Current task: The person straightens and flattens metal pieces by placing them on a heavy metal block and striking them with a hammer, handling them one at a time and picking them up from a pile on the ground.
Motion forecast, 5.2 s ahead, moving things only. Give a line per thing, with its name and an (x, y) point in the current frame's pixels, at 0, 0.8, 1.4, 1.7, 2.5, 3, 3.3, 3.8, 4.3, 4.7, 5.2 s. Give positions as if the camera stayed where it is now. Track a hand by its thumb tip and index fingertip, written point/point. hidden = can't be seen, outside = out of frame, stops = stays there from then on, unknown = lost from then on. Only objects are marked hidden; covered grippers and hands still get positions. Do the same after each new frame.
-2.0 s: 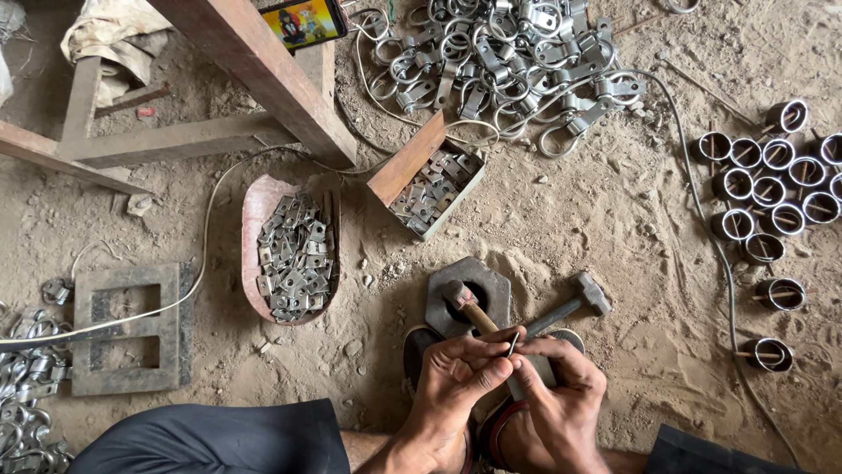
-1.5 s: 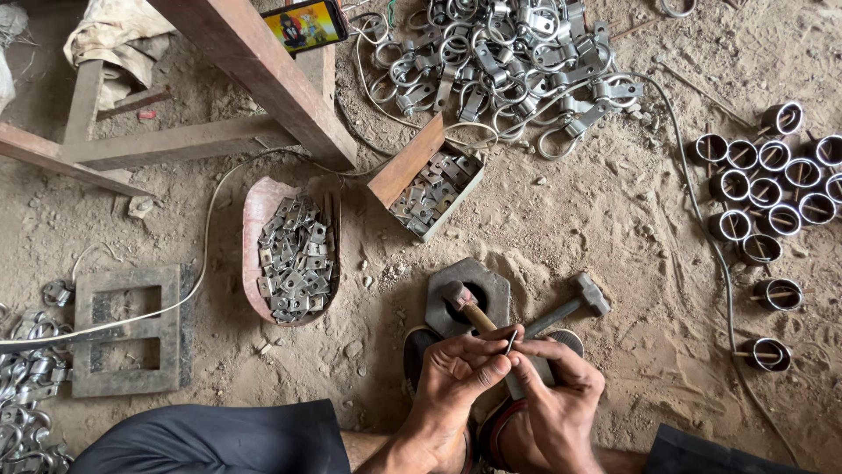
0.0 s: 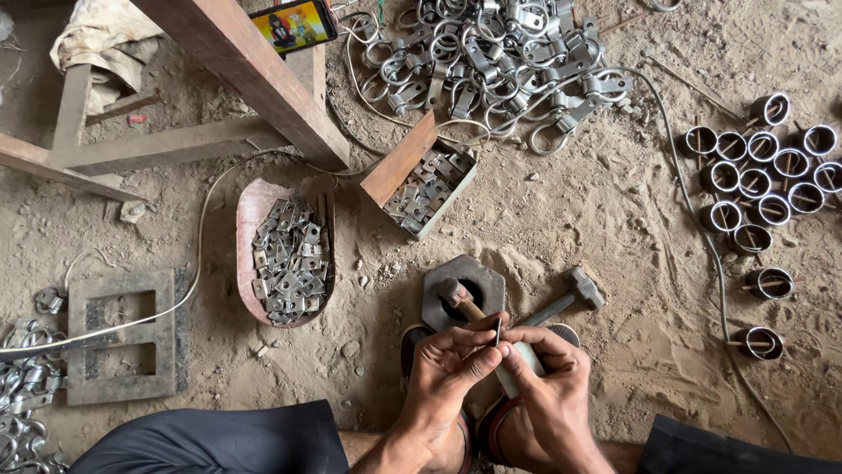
small square metal piece with a hole: (499, 332) (494, 323) (471, 321) (469, 321) (476, 323) (476, 320) (481, 324) (423, 294) (432, 299) (432, 301) (438, 303)
flat rectangular grey metal plate: (518, 367) (521, 354) (528, 319) (539, 314) (525, 328) (507, 338) (511, 337) (468, 409) hidden hidden hidden
left hand: (494, 355)/(492, 338) (483, 337)/(489, 326) (474, 325)/(478, 318) (478, 330)/(477, 314) (481, 332)/(477, 309) (471, 321)/(478, 310) (480, 327)/(485, 318) (413, 292)/(420, 290) (427, 299)/(430, 296) stops
right hand: (503, 351)/(504, 339) (515, 335)/(512, 324) (519, 335)/(536, 293) (532, 322)/(541, 288) (509, 336)/(508, 310) (496, 345)/(498, 341) (497, 344)/(497, 342) (460, 431)/(443, 404) outside/(410, 470) outside/(418, 456) (459, 453)/(437, 421)

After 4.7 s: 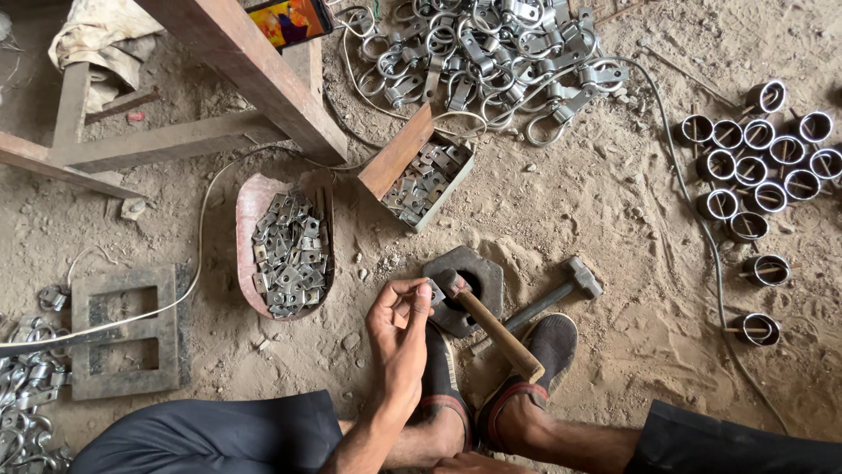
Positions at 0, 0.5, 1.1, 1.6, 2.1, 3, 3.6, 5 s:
small square metal piece with a hole: (433, 291) (438, 293) (449, 289) (488, 306) (492, 309) (494, 314) (497, 319) (473, 305)
left hand: (426, 290)/(430, 290) (431, 290)/(434, 291) (441, 283)/(443, 278) (483, 302)/(488, 295) (485, 307)/(492, 301) (489, 312)/(492, 305) (493, 313)/(495, 309) (468, 298)/(473, 294)
right hand: (445, 473)/(421, 445) (462, 440)/(440, 410) (501, 338)/(507, 284) (503, 323)/(499, 312) (503, 323)/(504, 320) (506, 322)/(509, 326) (508, 326)/(510, 327) (524, 328)/(517, 316)

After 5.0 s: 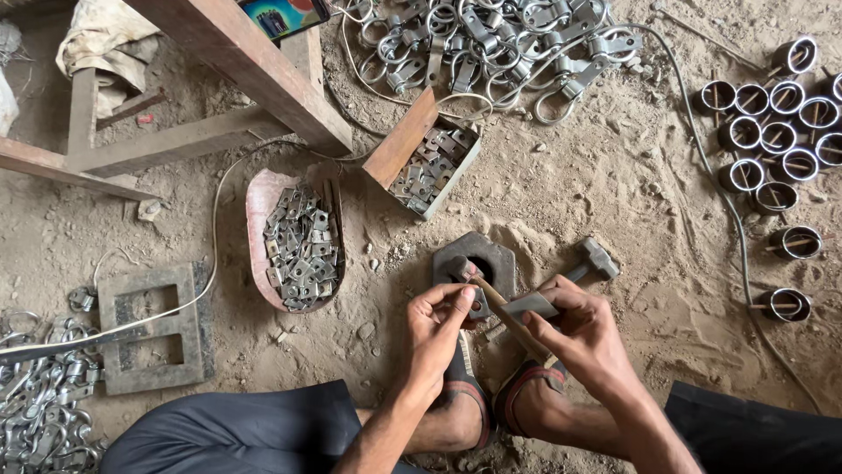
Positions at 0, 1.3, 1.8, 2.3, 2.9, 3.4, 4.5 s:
small square metal piece with a hole: (476, 302) (492, 306) (497, 311) (488, 306) (445, 300) (439, 328) (433, 292)
flat rectangular grey metal plate: (531, 307) (524, 304) (522, 308) (528, 298) (514, 314) (410, 291) (314, 187)
wooden-handled hammer: (497, 304) (497, 304) (497, 304) (497, 304) hidden hidden (468, 312)
left hand: (471, 295)/(476, 290) (485, 306)/(491, 293) (491, 311)/(493, 302) (483, 302)/(489, 292) (471, 302)/(466, 286) (466, 323)/(468, 301) (447, 290)/(447, 278)
right hand: (528, 324)/(521, 311) (516, 310)/(507, 309) (512, 314)/(507, 309) (524, 301)/(517, 299) (506, 322)/(506, 308) (415, 284)/(417, 266) (488, 322)/(488, 293)

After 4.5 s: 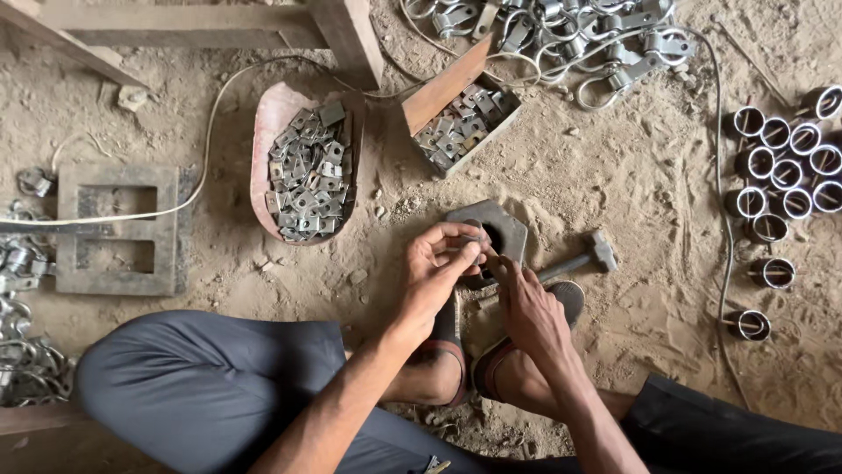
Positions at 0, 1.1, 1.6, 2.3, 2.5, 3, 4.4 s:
small square metal piece with a hole: (474, 246) (464, 233) (457, 229) (457, 224) (457, 224) (457, 224) hidden
wooden-handled hammer: (501, 273) (540, 258) (549, 245) (498, 247) (494, 247) (506, 242) (488, 257)
left hand: (476, 247)/(476, 235) (460, 237)/(460, 229) (459, 232)/(449, 214) (373, 213)/(380, 202) (380, 218)/(383, 205) (399, 219)/(404, 205) (409, 226)/(416, 208)
right hand: (500, 285)/(503, 257) (535, 285)/(536, 245) (540, 272)/(549, 231) (504, 267)/(502, 228) (502, 271)/(497, 227) (508, 270)/(510, 230) (493, 277)/(487, 234)

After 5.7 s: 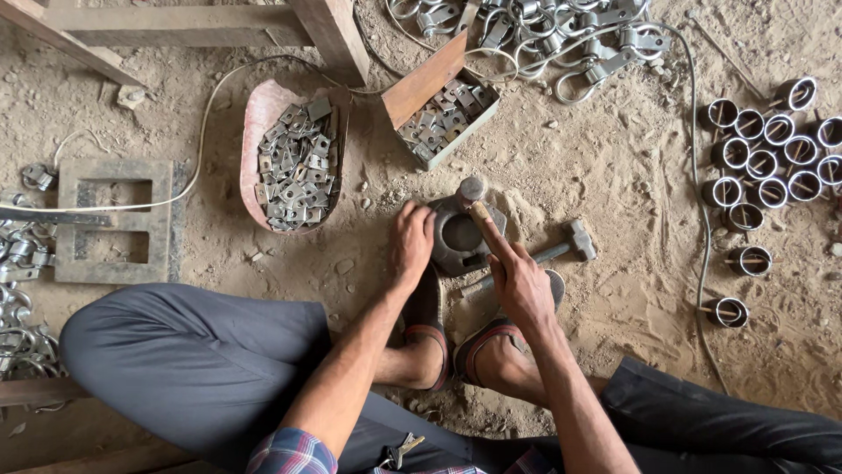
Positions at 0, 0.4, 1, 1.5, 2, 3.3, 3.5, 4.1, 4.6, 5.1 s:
small square metal piece with a hole: hidden (435, 211) (436, 213) (436, 213) hidden hidden (414, 206) stops
wooden-handled hammer: (491, 232) (491, 231) (491, 231) (472, 229) (459, 234) (466, 224) (462, 222) (460, 224) (445, 228) (446, 224)
left hand: (432, 215)/(428, 210) (427, 214)/(426, 201) (401, 209)/(409, 201) (379, 214)/(360, 191) (409, 211)/(412, 202) (412, 207)/(405, 199) (405, 199)/(405, 194) (366, 192)/(374, 183) (406, 207)/(413, 199) (402, 207)/(410, 198)
right hand: (492, 258)/(490, 215) (492, 257)/(490, 216) (491, 256)/(490, 216) (472, 253)/(471, 218) (465, 262)/(455, 237) (472, 249)/(464, 214) (462, 246)/(458, 206) (455, 242)/(456, 205) (451, 256)/(446, 212) (450, 249)/(445, 211)

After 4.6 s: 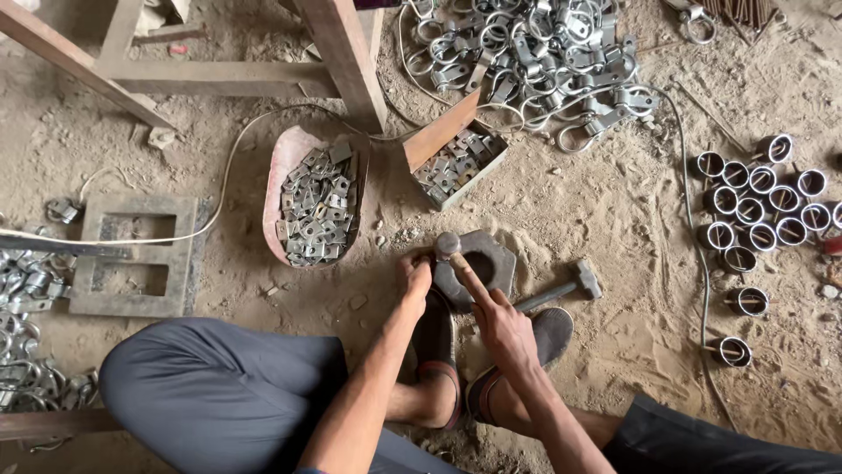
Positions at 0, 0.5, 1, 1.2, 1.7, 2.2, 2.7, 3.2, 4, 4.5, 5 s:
small square metal piece with a hole: (446, 254) (446, 254) (446, 254) (444, 254) (442, 254) (445, 253) (436, 255) (435, 248) (425, 252) (420, 254) (492, 271)
wooden-handled hammer: (470, 279) (470, 275) (487, 275) (468, 277) (497, 269) (497, 268) (493, 267) (471, 269) (454, 273) (472, 270) (495, 303)
left hand: (425, 256)/(431, 248) (421, 256)/(429, 247) (396, 258)/(403, 241) (399, 260)/(405, 249) (436, 251)/(437, 240) (440, 259)/(440, 252) (421, 259)/(426, 245) (383, 246)/(383, 231) (386, 242)/(390, 234) (428, 253)/(426, 248) (467, 277)/(469, 268)
right hand: (475, 307)/(471, 264) (474, 300)/(470, 263) (482, 295)/(482, 262) (477, 305)/(467, 266) (497, 295)/(496, 260) (499, 294)/(496, 254) (494, 293)/(495, 256) (471, 290)/(470, 255) (459, 296)/(456, 258) (481, 304)/(492, 260) (512, 316)/(509, 282)

